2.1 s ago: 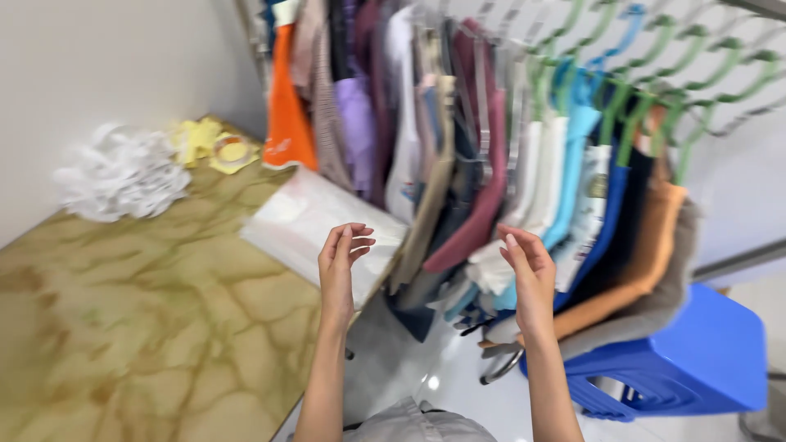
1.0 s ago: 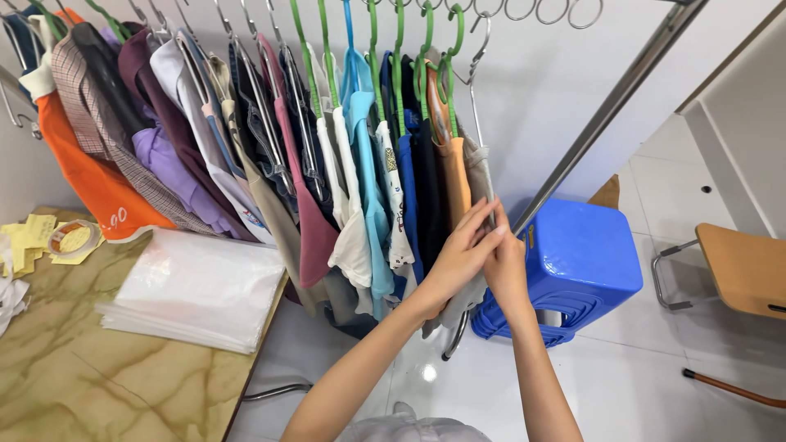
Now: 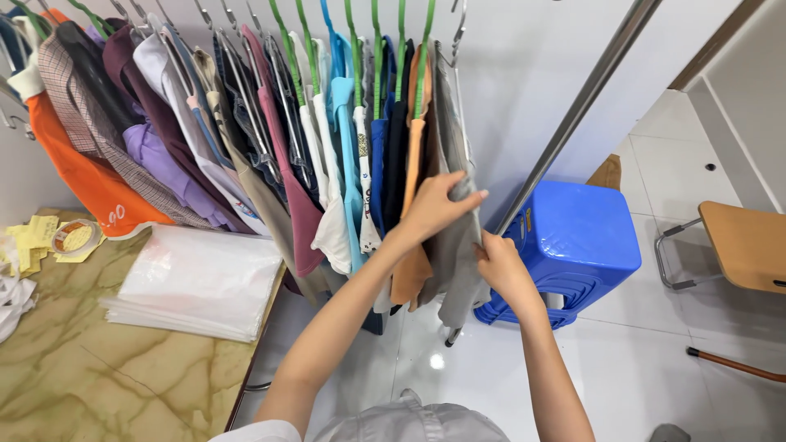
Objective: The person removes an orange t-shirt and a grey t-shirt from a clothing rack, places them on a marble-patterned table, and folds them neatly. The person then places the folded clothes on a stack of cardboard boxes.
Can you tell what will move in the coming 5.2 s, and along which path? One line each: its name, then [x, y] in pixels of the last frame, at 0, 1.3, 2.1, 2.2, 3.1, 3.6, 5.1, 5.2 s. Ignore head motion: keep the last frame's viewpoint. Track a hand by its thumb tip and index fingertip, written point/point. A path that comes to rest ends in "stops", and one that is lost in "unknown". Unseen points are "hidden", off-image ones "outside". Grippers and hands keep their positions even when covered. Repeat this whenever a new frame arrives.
grey t-shirt: [461, 233] [461, 310] [411, 370] [390, 387] outside outside outside outside
left hand: [488, 199]/[459, 197] [440, 232]/[434, 219] [394, 320]/[399, 305] [381, 341]/[382, 318] outside/[282, 438] outside/[291, 438] [207, 424]/[204, 428] [209, 441]/outside
right hand: [475, 246]/[471, 232] [495, 253]/[505, 270] [431, 322]/[440, 335] [413, 343]/[423, 366] outside outside [438, 317]/[451, 330] [443, 303]/[455, 314]

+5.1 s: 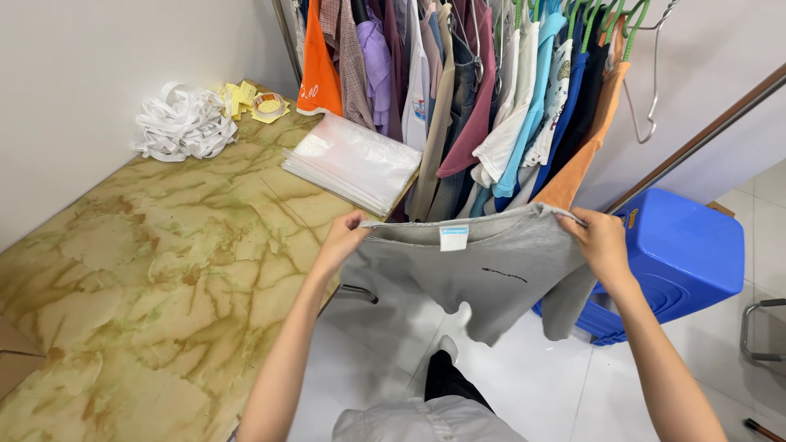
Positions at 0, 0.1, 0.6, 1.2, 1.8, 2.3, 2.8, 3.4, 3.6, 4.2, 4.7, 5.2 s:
grey t-shirt: [473, 268] [470, 266] [455, 255] [443, 257] [408, 245] [412, 270] [432, 264] [420, 241] [436, 248] [449, 247] [400, 268] [302, 273]
left hand: [371, 229]/[369, 230] [385, 229]/[370, 232] [368, 195]/[360, 198] [353, 210]/[359, 216] [418, 203]/[421, 214] [417, 225]/[377, 178] [429, 219]/[410, 226] [394, 201]/[402, 188] [393, 205]/[403, 196] [422, 201]/[433, 199] [373, 227]/[381, 212] [248, 248]/[254, 238]
right hand: [563, 218]/[570, 232] [568, 211]/[575, 223] [552, 207]/[543, 211] [532, 201]/[523, 209] [423, 204]/[409, 207] [424, 219]/[414, 211] [457, 226]/[443, 204] [476, 211]/[487, 209] [477, 223]/[491, 215] [525, 220]/[517, 209] [462, 216]/[450, 203] [336, 206]/[324, 199]

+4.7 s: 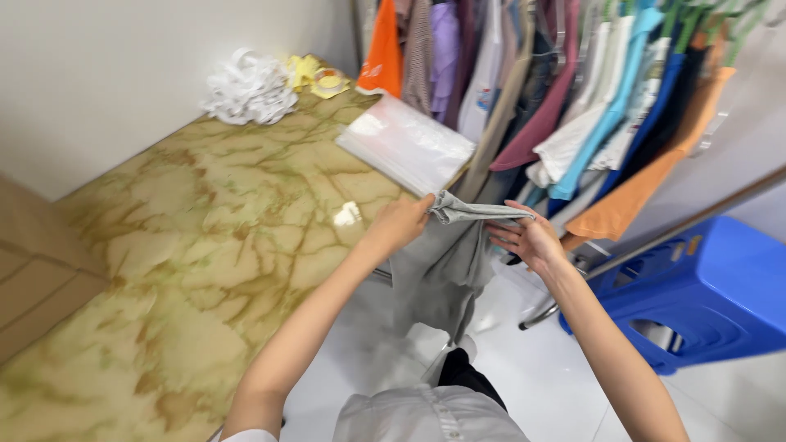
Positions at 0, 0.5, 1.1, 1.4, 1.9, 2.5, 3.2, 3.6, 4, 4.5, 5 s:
grey t-shirt: [445, 260] [345, 250] [323, 222] [323, 224] [323, 229] [321, 220] [326, 236] [319, 231] [327, 237] [332, 238] [334, 239]
left hand: [424, 215]/[434, 202] [300, 218]/[306, 209] [244, 172]/[246, 169] [243, 186]/[243, 180] [324, 194]/[314, 205] [264, 206]/[262, 215] [249, 217]/[230, 229] [249, 209]/[243, 204] [247, 239]/[249, 234] [267, 235]/[243, 229] [274, 248]/[274, 233]
right hand: [516, 217]/[505, 203] [386, 190]/[375, 182] [315, 147]/[311, 142] [302, 154]/[298, 153] [319, 188]/[320, 183] [265, 196]/[270, 201] [314, 182]/[315, 161] [315, 173]/[309, 166] [326, 174]/[318, 171] [321, 198]/[306, 186] [335, 196]/[321, 191]

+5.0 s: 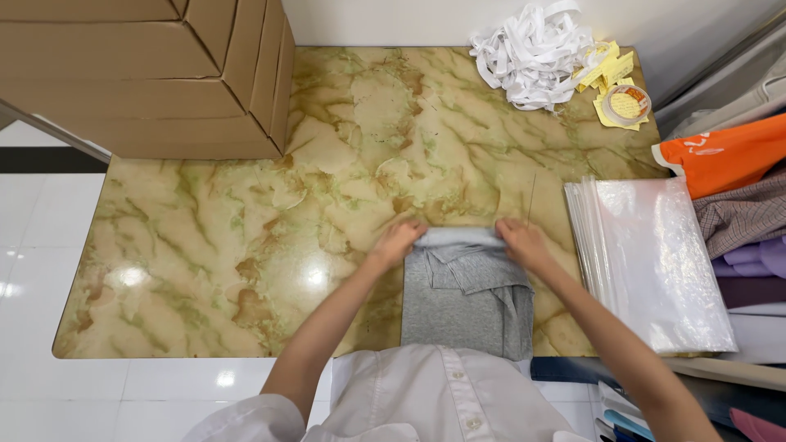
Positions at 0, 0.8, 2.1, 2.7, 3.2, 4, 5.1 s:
left hand: [411, 245]/[423, 233] [419, 261]/[424, 232] [424, 245]/[430, 224] [436, 245]/[429, 234] [430, 261]/[433, 237] [440, 257]/[440, 233] [448, 264]/[440, 227]
right hand: [507, 248]/[498, 232] [497, 259]/[489, 235] [503, 251]/[502, 228] [494, 262]/[505, 238] [486, 270]/[483, 242] [477, 263]/[474, 238] [493, 252]/[477, 231]

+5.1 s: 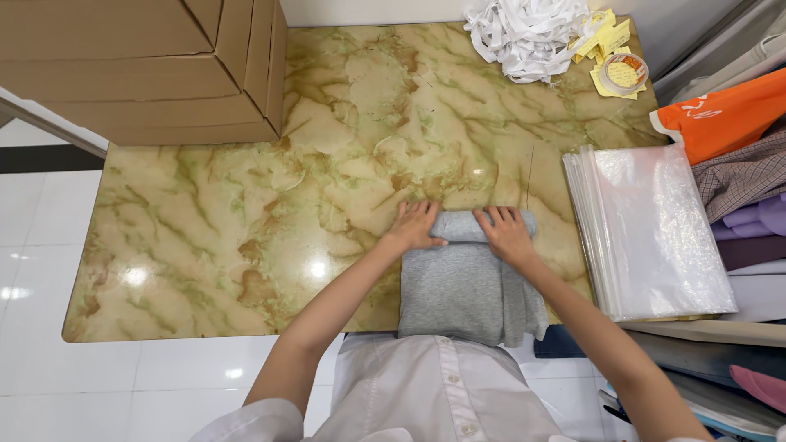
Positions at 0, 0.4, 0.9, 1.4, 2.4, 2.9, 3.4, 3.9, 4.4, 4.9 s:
grey t-shirt: [469, 273] [463, 265] [472, 256] [472, 260] [474, 258] [478, 255] [486, 265] stops
left hand: [447, 244]/[438, 208] [439, 218]/[446, 203] [431, 234]/[395, 184] [434, 242]/[430, 188] [476, 236]/[493, 206] [481, 227]/[491, 203] [486, 248]/[496, 216] [456, 271]/[460, 240] [428, 227]/[437, 210] [445, 263]/[448, 226]
right hand: [492, 232]/[475, 211] [484, 239]/[481, 206] [488, 237]/[487, 211] [496, 227]/[485, 215] [511, 256]/[541, 250] [533, 243]/[541, 250] [512, 231]/[527, 202] [499, 246]/[494, 219] [494, 257]/[485, 230] [497, 261]/[482, 233]

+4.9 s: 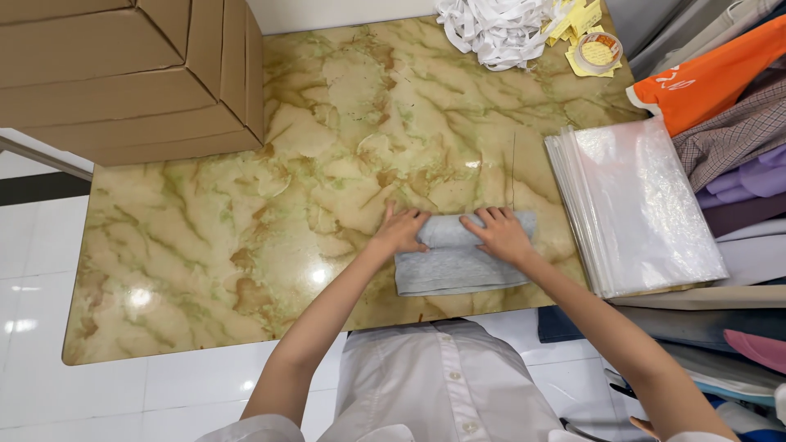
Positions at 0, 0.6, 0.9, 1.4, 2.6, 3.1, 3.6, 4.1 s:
grey t-shirt: [464, 249] [459, 237] [456, 226] [417, 181] [284, 55] [290, 72] hidden hidden
left hand: [429, 251]/[430, 215] [433, 254]/[438, 219] [426, 241]/[439, 210] [409, 226]/[385, 203] [319, 102]/[286, 84] [437, 122]/[419, 110] [762, 303]/[749, 285] outside
right hand: [480, 245]/[462, 218] [479, 238]/[459, 219] [483, 247]/[466, 210] [443, 197]/[474, 154] [444, 152]/[464, 143] [603, 212]/[604, 197] outside outside

